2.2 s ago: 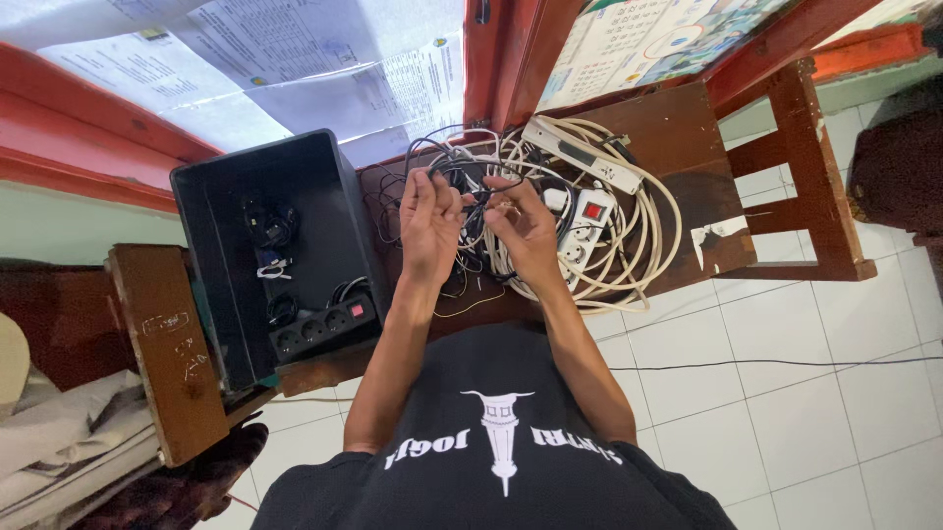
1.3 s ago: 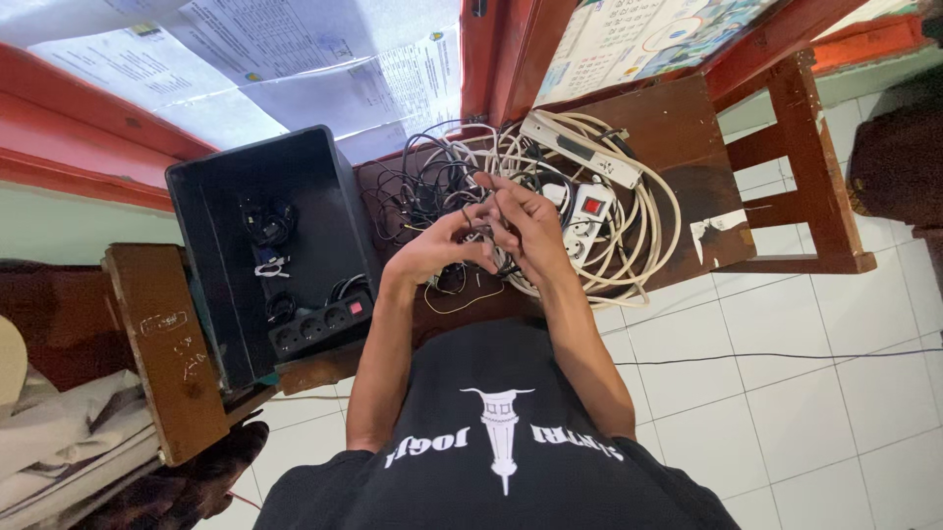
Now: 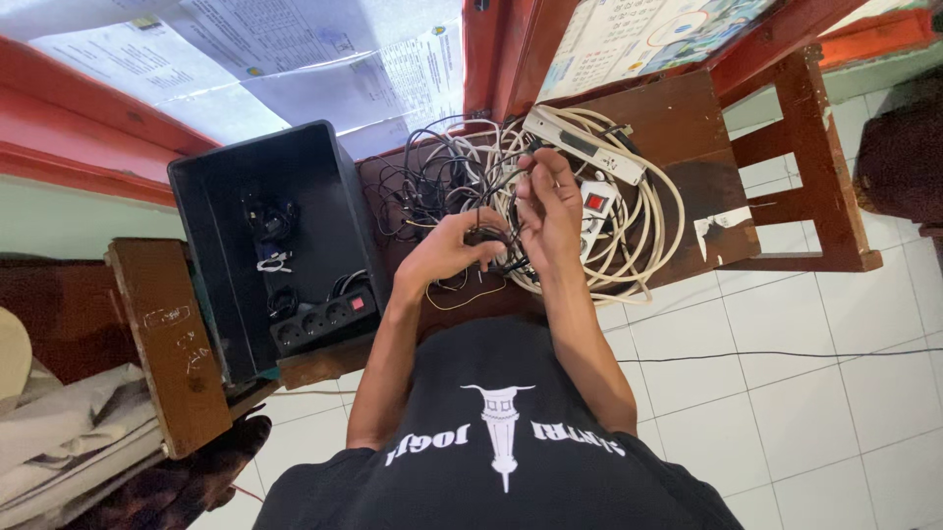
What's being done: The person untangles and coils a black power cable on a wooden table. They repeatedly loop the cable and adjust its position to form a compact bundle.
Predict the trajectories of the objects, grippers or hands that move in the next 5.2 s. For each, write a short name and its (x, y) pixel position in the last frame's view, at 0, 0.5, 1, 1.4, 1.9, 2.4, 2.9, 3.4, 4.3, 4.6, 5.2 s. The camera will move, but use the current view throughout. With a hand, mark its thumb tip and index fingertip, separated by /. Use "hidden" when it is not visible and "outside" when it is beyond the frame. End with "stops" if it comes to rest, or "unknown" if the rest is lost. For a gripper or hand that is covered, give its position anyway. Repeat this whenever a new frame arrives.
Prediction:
thin black cable: (491, 234) (472, 206) (487, 223) (477, 209) (477, 209) (481, 206) (476, 210) (468, 204) (469, 201) (477, 201) (465, 200)
left hand: (501, 249)/(504, 233) (488, 206)/(489, 203) (500, 238)/(499, 221) (494, 214)/(492, 207) (470, 196)/(482, 193) (493, 223)/(492, 196) (495, 223)/(496, 212) (485, 206)/(483, 193) (476, 205)/(485, 199) (495, 222)/(495, 210) (480, 196)/(490, 189)
right hand: (542, 171)/(538, 154) (488, 193)/(485, 184) (539, 171)/(534, 166) (520, 175)/(520, 165) (485, 196)/(489, 187) (530, 175)/(524, 178) (533, 175)/(519, 183) (486, 203)/(484, 205) (479, 209)/(477, 215) (533, 179)/(512, 174) (483, 207)/(478, 199)

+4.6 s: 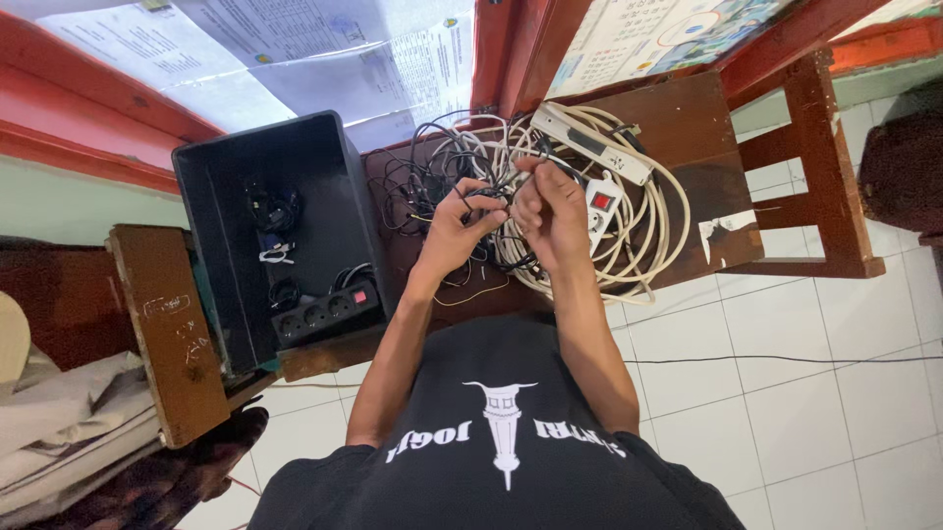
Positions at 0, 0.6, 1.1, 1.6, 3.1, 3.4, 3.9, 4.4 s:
thin black cable: (485, 194) (473, 193) (485, 213) (478, 190) (484, 201) (471, 186) (472, 196) (483, 218)
left hand: (503, 216)/(502, 204) (489, 189)/(499, 183) (508, 220)/(511, 213) (494, 192)/(494, 183) (497, 217)/(501, 223) (473, 191)/(483, 194) (459, 185)/(462, 179) (483, 236)/(496, 224)
right hand: (544, 173)/(522, 168) (491, 201)/(486, 192) (542, 177)/(534, 176) (491, 202)/(493, 186) (544, 174)/(529, 166) (477, 220)/(473, 197) (596, 180)/(581, 185) (503, 194)/(503, 170)

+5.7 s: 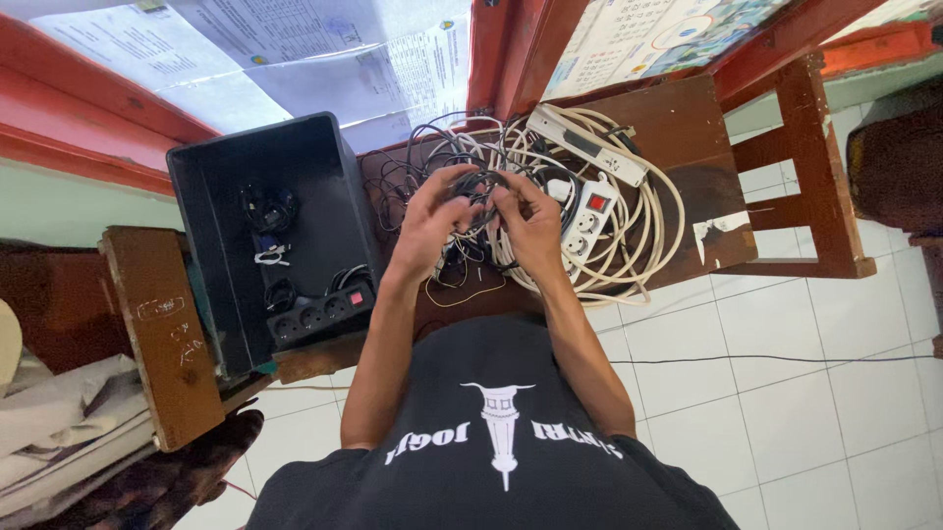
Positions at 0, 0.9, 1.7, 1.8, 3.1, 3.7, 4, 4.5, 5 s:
thin black cable: (479, 188) (480, 193) (483, 198) (485, 195) (503, 174) (479, 178) (480, 186) (477, 208) (485, 215)
left hand: (468, 198)/(478, 164) (456, 176)/(456, 214) (460, 191)/(487, 205) (461, 194)/(490, 205) (472, 199)/(494, 199) (442, 179)/(453, 194) (448, 179)/(448, 201) (461, 196)/(484, 203) (467, 205)/(491, 216)
right hand: (498, 192)/(491, 177) (492, 193)/(484, 170) (501, 192)/(489, 179) (507, 189)/(493, 175) (531, 177)/(529, 157) (502, 191)/(498, 171) (505, 193)/(501, 176) (499, 203)/(492, 192) (508, 216)/(498, 207)

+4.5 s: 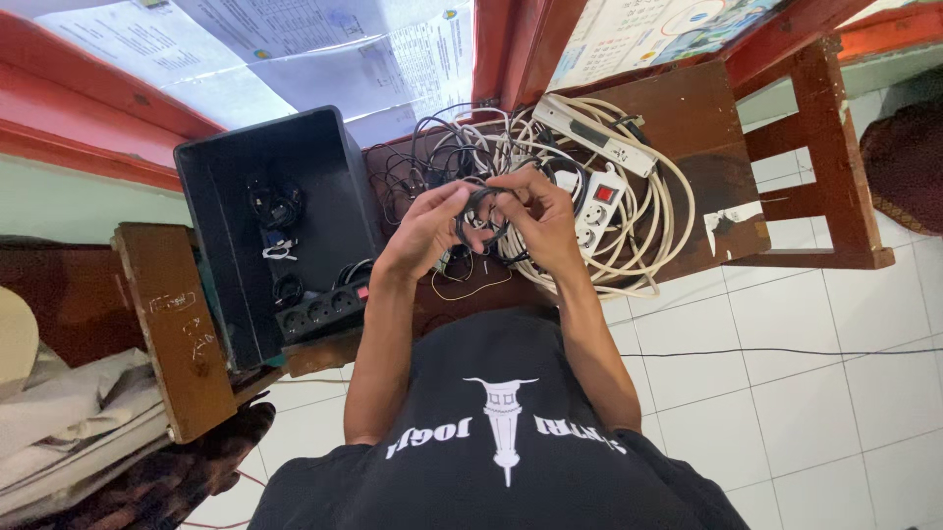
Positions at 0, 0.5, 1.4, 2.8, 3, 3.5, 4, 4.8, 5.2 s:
thin black cable: (477, 203) (485, 209) (494, 203) (499, 211) (500, 215) (500, 210) (489, 196) stops
left hand: (461, 191)/(484, 197) (467, 200)/(491, 210) (468, 180)/(480, 195) (474, 199)/(496, 217) (477, 203)/(496, 223) (483, 196)/(508, 212) (455, 181)/(469, 208) (470, 189)/(491, 212) (475, 188)/(491, 215)
right hand: (499, 198)/(492, 186) (508, 211)/(498, 201) (514, 204)/(491, 183) (516, 204)/(499, 197) (516, 205)/(503, 210) (523, 195)/(519, 202) (507, 190)/(506, 209) stops

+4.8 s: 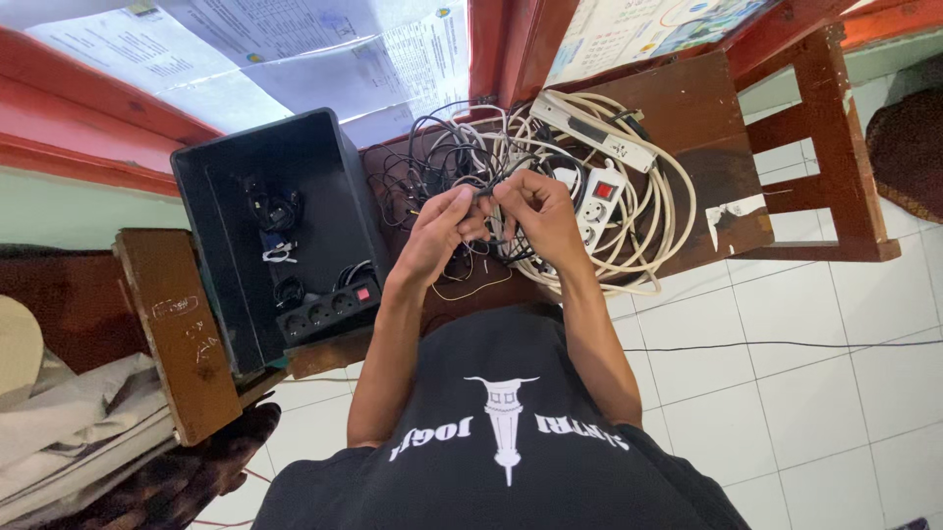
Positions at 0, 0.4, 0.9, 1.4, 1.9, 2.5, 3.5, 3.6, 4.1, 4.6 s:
thin black cable: (482, 191) (481, 191) (486, 189) (477, 170) (476, 170) (471, 172) (465, 174) stops
left hand: (463, 189)/(485, 212) (468, 188)/(486, 214) (455, 175)/(484, 189) (436, 159)/(464, 166) (436, 157)/(463, 165) (434, 159)/(460, 168) (412, 159)/(435, 174) (410, 159)/(434, 172) (400, 159)/(426, 170) (417, 166)/(441, 174)
right hand: (500, 189)/(498, 204) (499, 189)/(499, 202) (506, 187)/(495, 189) (492, 198)/(481, 179) (487, 194)/(485, 181) (477, 198)/(481, 185) (553, 186)/(519, 208) (557, 178)/(523, 191) (501, 189)/(487, 185) (500, 228)/(490, 249)

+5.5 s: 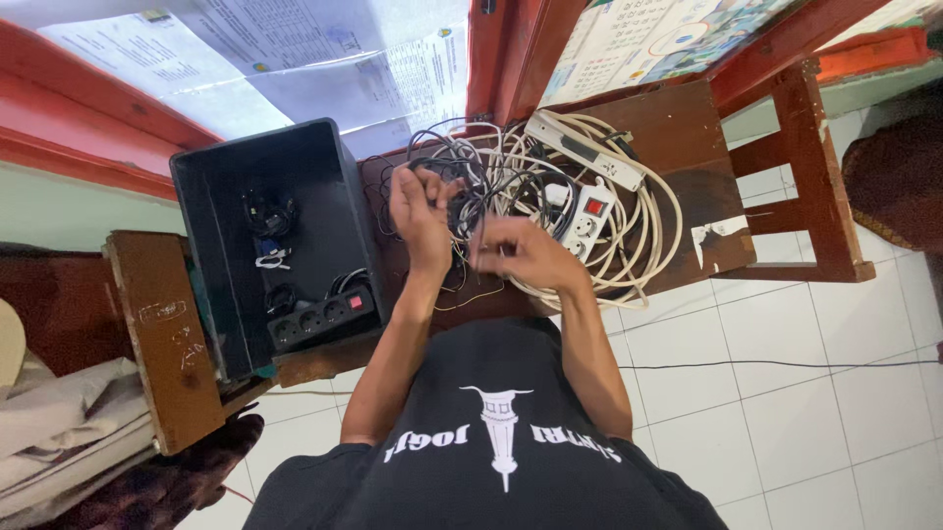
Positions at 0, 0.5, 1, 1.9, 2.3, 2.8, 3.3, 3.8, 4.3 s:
left hand: (400, 173)/(427, 181) (428, 176)/(450, 174) (422, 165)/(446, 162) (411, 159)/(438, 169) (441, 174)/(463, 174) (424, 170)/(449, 166) (415, 166)/(444, 168) (406, 165)/(436, 165) (419, 162)/(441, 179)
right hand: (475, 268)/(475, 262) (483, 228)/(473, 229) (506, 196)/(486, 229) (494, 232)/(493, 244) (482, 223)/(486, 226) (484, 229)/(474, 238) (478, 239)/(473, 261) (474, 275)/(465, 271) (522, 251)/(508, 262)

